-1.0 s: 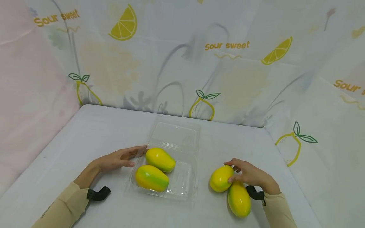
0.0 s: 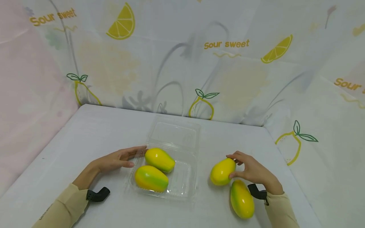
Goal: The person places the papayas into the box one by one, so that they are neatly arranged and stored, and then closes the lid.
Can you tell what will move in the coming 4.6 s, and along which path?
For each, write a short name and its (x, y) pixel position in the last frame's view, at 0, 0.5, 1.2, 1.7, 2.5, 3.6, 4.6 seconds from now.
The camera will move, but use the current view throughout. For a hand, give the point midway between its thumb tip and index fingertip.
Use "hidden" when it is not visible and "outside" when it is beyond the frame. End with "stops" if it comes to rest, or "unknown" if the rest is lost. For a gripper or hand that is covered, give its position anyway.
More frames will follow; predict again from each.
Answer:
yellow-green papaya: (222, 172) (223, 170) (223, 169) (223, 168) (222, 165) (220, 162) (216, 161)
right hand: (224, 168) (225, 166) (225, 165) (225, 165) (225, 162) (223, 160) (221, 158)

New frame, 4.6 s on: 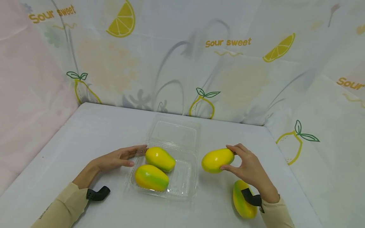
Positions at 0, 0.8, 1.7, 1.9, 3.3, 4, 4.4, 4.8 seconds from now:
yellow-green papaya: (217, 160) (213, 160) (206, 163) (205, 163) (192, 169) (184, 176) stops
right hand: (221, 158) (217, 159) (210, 162) (208, 163) (194, 168) (184, 177) (183, 178) (182, 180)

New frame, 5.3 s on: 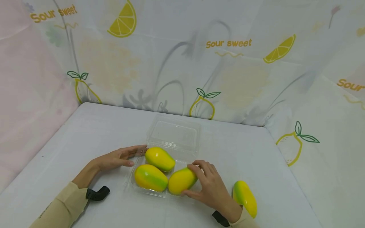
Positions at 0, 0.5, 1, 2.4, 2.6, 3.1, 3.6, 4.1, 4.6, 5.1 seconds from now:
right hand: (181, 180) (183, 180) (182, 181) (182, 185) (182, 184) (188, 179) (195, 174) (199, 172) (204, 168) (213, 164)

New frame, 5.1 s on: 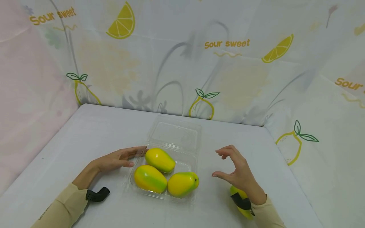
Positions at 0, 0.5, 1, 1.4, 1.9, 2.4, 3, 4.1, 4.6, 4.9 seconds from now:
right hand: (212, 164) (218, 160) (227, 157) (230, 157) (231, 159) (232, 161) (233, 164) (234, 173) (233, 175) (231, 177)

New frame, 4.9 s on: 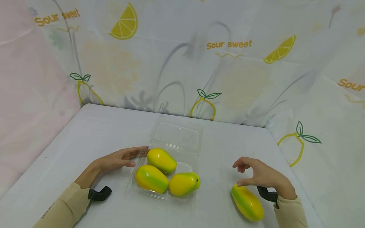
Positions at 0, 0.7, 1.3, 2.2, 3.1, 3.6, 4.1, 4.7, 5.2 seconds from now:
yellow-green papaya: (247, 203) (247, 203) (247, 203) (247, 203) (236, 191) (228, 180) (223, 172) (218, 175) (219, 174)
right hand: (233, 177) (232, 182) (227, 187) (229, 192) (222, 180) (218, 170) (218, 164) (209, 169) (212, 176)

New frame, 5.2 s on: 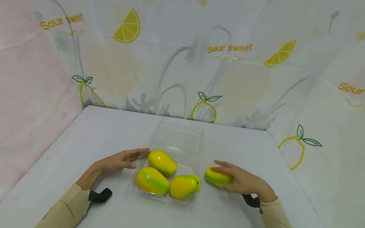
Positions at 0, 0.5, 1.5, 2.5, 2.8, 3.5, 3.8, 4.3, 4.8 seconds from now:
yellow-green papaya: (220, 177) (219, 178) (216, 177) (220, 165) (217, 162) (210, 151) (208, 152) (204, 155) (201, 157)
right hand: (213, 178) (215, 180) (211, 178) (217, 167) (215, 164) (207, 153) (206, 154) (202, 156) (202, 159)

